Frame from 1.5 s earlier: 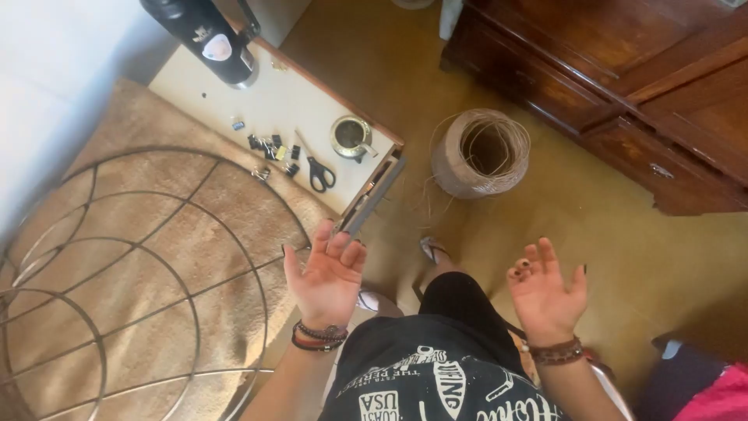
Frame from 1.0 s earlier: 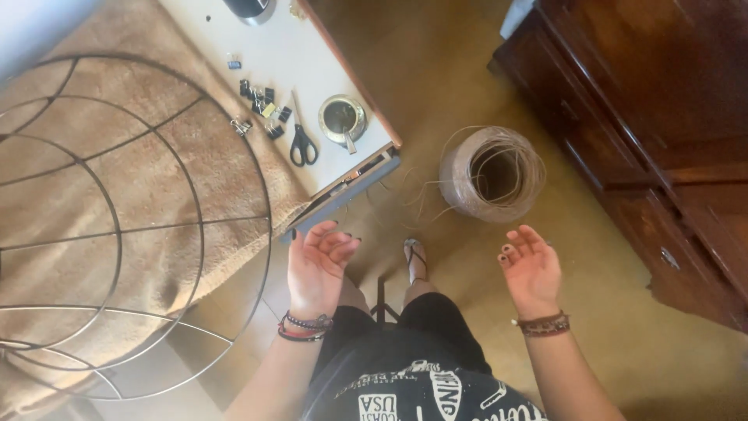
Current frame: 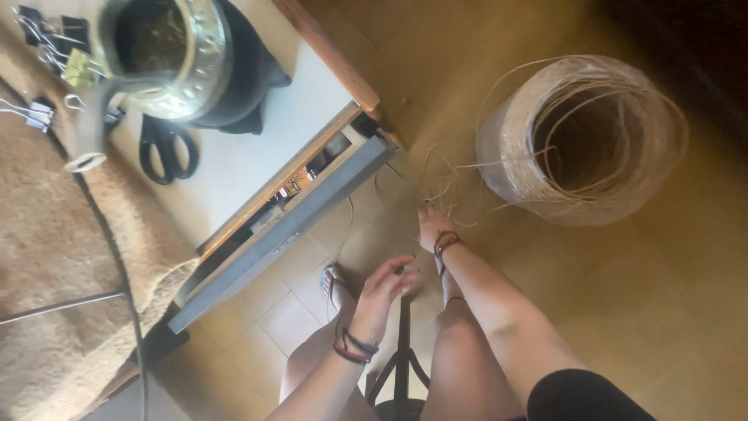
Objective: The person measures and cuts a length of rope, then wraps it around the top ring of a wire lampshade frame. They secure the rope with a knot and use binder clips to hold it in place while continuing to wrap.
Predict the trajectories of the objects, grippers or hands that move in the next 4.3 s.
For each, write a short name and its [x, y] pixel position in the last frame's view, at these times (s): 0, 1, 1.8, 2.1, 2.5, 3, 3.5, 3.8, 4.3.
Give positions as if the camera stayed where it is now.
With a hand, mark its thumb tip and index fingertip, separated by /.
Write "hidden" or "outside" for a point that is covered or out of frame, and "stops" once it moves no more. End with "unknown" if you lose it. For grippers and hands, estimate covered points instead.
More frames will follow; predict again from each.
length of tan twine: [437, 196] [466, 299] outside outside outside outside outside outside outside
left hand: [400, 276]/[412, 262] [438, 369]/[433, 326] outside outside outside outside outside outside outside
right hand: [421, 234]/[420, 206] [455, 348]/[438, 347] outside outside outside outside outside outside outside

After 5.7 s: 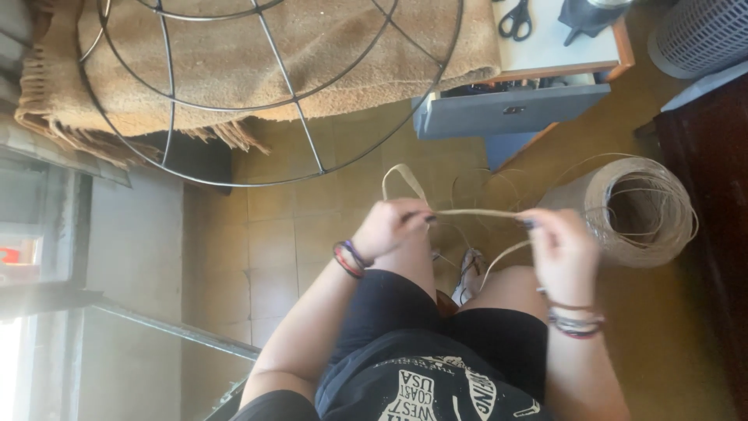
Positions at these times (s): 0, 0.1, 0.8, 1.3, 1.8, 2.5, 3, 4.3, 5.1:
length of tan twine: [477, 212] [485, 204] [441, 221] [442, 204] [464, 202] [525, 131] [641, 4] [559, 145] [725, 19]
left hand: [430, 216]/[434, 215] [401, 210]/[407, 210] [421, 218]/[427, 218] [322, 208]/[330, 208] [304, 220]/[313, 219] [332, 211]/[338, 209] [425, 136]/[421, 119] [312, 279]/[311, 251] [639, 48]/[641, 55]
right hand: [537, 229]/[523, 218] [578, 214]/[567, 204] [468, 231]/[459, 219] [578, 202]/[571, 202] [618, 199]/[615, 180] outside outside outside outside

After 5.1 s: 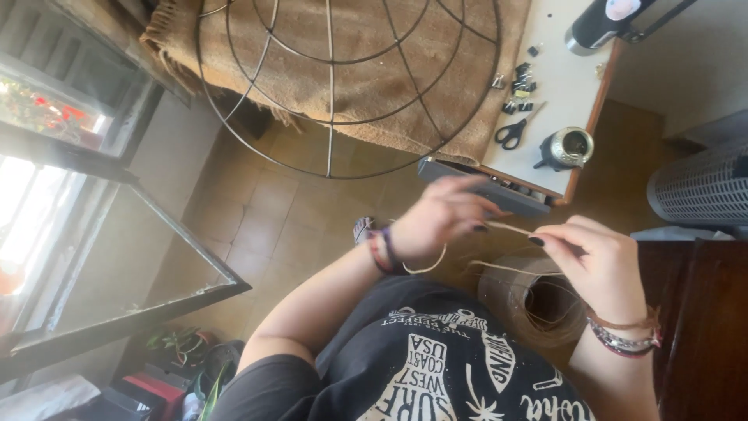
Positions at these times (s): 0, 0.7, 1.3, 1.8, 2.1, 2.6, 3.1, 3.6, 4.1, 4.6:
length of tan twine: [508, 228] [503, 205] [524, 230] [490, 201] [519, 234] [484, 215] [470, 169] [446, 181] [475, 161] [548, 187]
left hand: [475, 220]/[481, 222] [412, 186]/[422, 189] [505, 235]/[514, 225] [391, 182]/[395, 188] [514, 247]/[523, 225] [427, 186]/[426, 190] [361, 158]/[370, 163] [324, 145]/[335, 158] [350, 153]/[360, 163] [434, 180]/[431, 196]
right hand: [542, 237]/[539, 236] [594, 243]/[589, 238] [541, 234]/[539, 231] [592, 236]/[587, 234] [531, 234]/[528, 235] [553, 251]/[540, 249] [560, 235]/[549, 246] [560, 248]/[550, 261] [560, 243]/[551, 255] [625, 273]/[615, 280]

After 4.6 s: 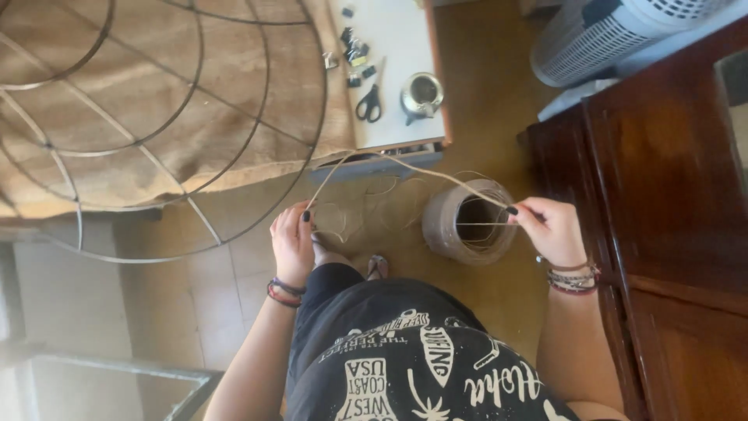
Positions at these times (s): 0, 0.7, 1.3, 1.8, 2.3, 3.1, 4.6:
length of tan twine: [409, 166] [438, 202] [397, 247] [369, 224] [358, 205] [448, 229] [346, 211]
left hand: [304, 214]/[312, 229] [359, 225]/[373, 221] [372, 250]/[375, 251] [231, 242]/[238, 248] [205, 256]/[208, 254] [411, 230]/[407, 232] [197, 235]/[202, 235]
right hand: [512, 209]/[509, 220] [533, 232]/[536, 240] [413, 263]/[399, 227] [503, 230]/[497, 229] [501, 226]/[495, 225] [487, 236]/[485, 248] [482, 202]/[480, 216]

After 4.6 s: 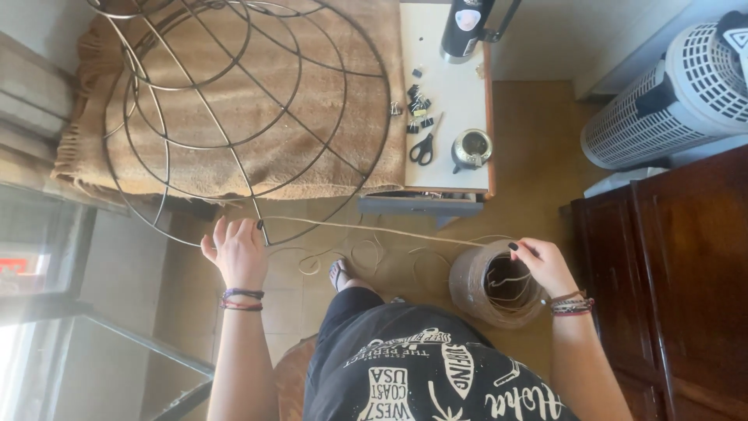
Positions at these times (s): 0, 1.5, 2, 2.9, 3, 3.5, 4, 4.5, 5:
length of tan twine: [386, 230] [404, 229] [354, 189] [364, 150] [372, 151] [434, 183] [449, 195] [367, 217] [214, 218]
black-handled scissors: [427, 144] [427, 144] [427, 134] [432, 148] [427, 165] [463, 199] [487, 211] [426, 179] [433, 156]
left hand: [254, 226]/[257, 228] [375, 224]/[375, 242] [336, 192]/[341, 202] [343, 155]/[359, 158] [348, 155]/[364, 159] [406, 177]/[422, 185] [431, 193]/[440, 203] [352, 224]/[370, 208] [216, 196]/[218, 186]
right hand: [513, 246]/[510, 259] [435, 221]/[431, 229] [418, 153]/[432, 146] [418, 157]/[433, 154] [409, 184]/[419, 175] [449, 216]/[443, 210] [470, 226]/[473, 224] [420, 194]/[431, 181] [411, 175]/[436, 162]

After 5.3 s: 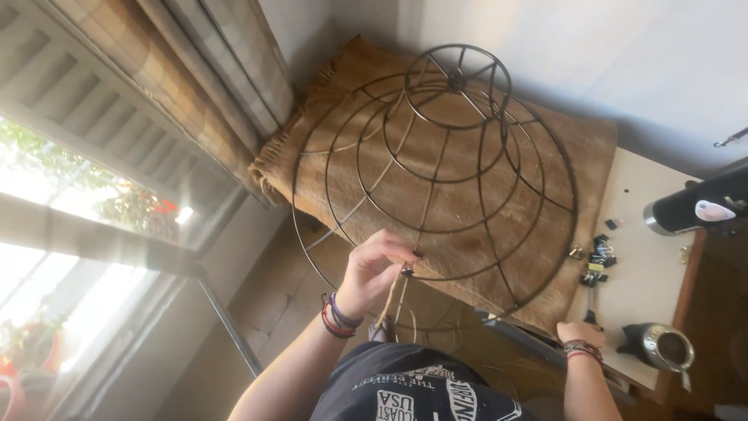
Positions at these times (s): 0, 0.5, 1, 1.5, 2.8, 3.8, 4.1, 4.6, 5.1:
length of tan twine: [390, 292] [399, 242] [414, 198] [430, 155] [423, 165] [390, 174] [393, 182] [403, 168] [394, 139]
left hand: [408, 265]/[415, 260] [426, 210]/[431, 205] [449, 145]/[461, 144] [463, 96]/[474, 93] [455, 118]/[456, 114] [416, 161]/[421, 155] [409, 136]/[417, 132] [430, 117]/[430, 119] [470, 145]/[466, 148]
right hand: [563, 320]/[588, 327] [451, 209]/[455, 182] [469, 162]/[459, 148] [466, 151]/[464, 130] [460, 136]/[455, 139] [450, 126]/[442, 114] [449, 132]/[454, 121] [451, 137]/[449, 124] [451, 141]/[451, 135]

